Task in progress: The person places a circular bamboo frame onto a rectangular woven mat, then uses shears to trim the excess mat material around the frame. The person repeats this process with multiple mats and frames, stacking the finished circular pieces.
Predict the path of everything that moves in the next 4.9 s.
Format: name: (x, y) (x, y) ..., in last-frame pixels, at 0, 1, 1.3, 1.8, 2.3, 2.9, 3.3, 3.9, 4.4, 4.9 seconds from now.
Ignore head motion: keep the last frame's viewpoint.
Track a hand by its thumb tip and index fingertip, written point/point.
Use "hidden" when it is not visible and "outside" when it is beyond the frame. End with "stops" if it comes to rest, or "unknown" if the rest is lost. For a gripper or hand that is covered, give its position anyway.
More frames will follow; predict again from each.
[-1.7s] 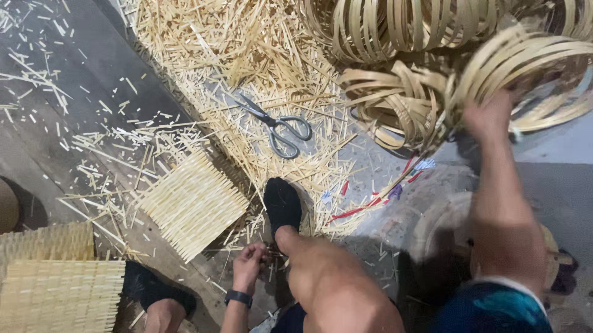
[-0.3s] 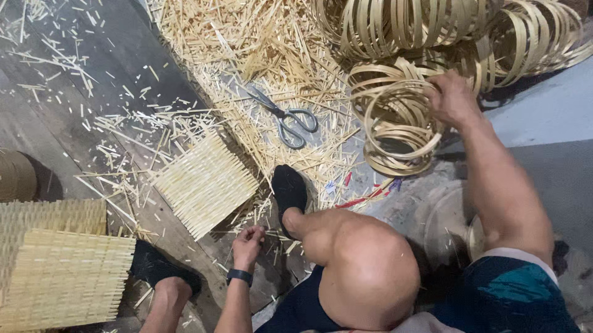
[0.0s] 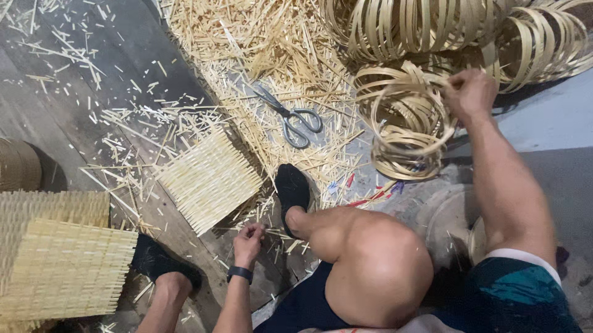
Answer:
circular bamboo frame: (412, 113) (385, 151) (278, 222) (255, 210) (230, 204) (231, 192) (221, 183) (219, 176) (221, 177) (224, 177)
thin bamboo ring: hidden (388, 125) (346, 142) (335, 122) stops
left hand: (262, 228)/(261, 228) (213, 162)/(225, 155) (183, 165)/(239, 183) (189, 190)/(220, 189) (173, 184)/(185, 197) (177, 186)/(183, 204) (166, 189)/(177, 206) (191, 197)/(186, 193) (199, 199)/(194, 198) (200, 199)/(194, 199)
right hand: (448, 87)/(451, 83) (351, 82)/(357, 89) (218, 208)/(217, 196) (227, 181)/(227, 159) (238, 148)/(252, 167) (238, 137)/(265, 151) (245, 133)/(260, 154) (244, 152)/(250, 148) stops

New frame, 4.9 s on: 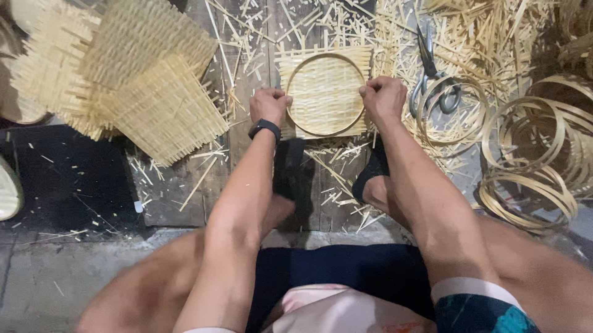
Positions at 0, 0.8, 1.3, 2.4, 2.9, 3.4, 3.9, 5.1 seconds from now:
circular bamboo frame: (326, 94) (326, 101) (328, 95) (320, 100) (328, 107) hidden hidden hidden
woven bamboo mat: (325, 93) (325, 93) (332, 85) (321, 101) (328, 107) (342, 107) stops
round wooden mold: hidden hidden hidden hidden hidden (345, 88) (331, 113) (345, 95)
left hand: (289, 99)/(282, 95) (290, 101)/(283, 99) (315, 58)/(312, 54) (285, 84)/(278, 86) (293, 98)/(294, 96) (339, 125)/(341, 117) (273, 125)/(273, 117) (360, 121)/(338, 77)
right hand: (364, 88)/(369, 85) (363, 98)/(369, 95) (307, 133)/(303, 96) (295, 62)/(304, 64) (361, 54)/(366, 42) (445, 115)/(444, 108) (313, 134)/(309, 99) (423, 119)/(448, 102)

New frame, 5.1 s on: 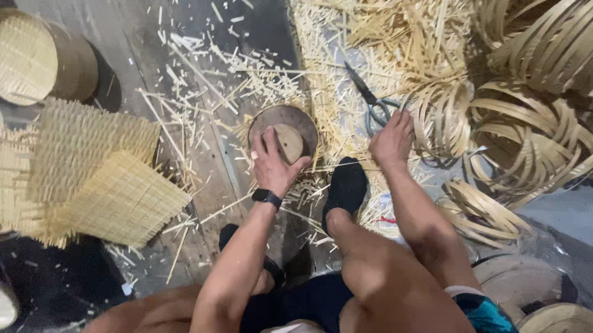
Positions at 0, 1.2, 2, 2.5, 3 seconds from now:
metal shears: (372, 100) (339, 134) (336, 121) (330, 121) (321, 123)
left hand: (305, 159)/(270, 125) (300, 154)/(261, 128) (287, 167)/(274, 125) (298, 160)/(260, 126) (289, 171)/(275, 125)
right hand: (380, 133)/(399, 112) (342, 149)/(359, 130) (346, 124)/(360, 118) (341, 135)/(358, 125) (334, 136)/(350, 123)

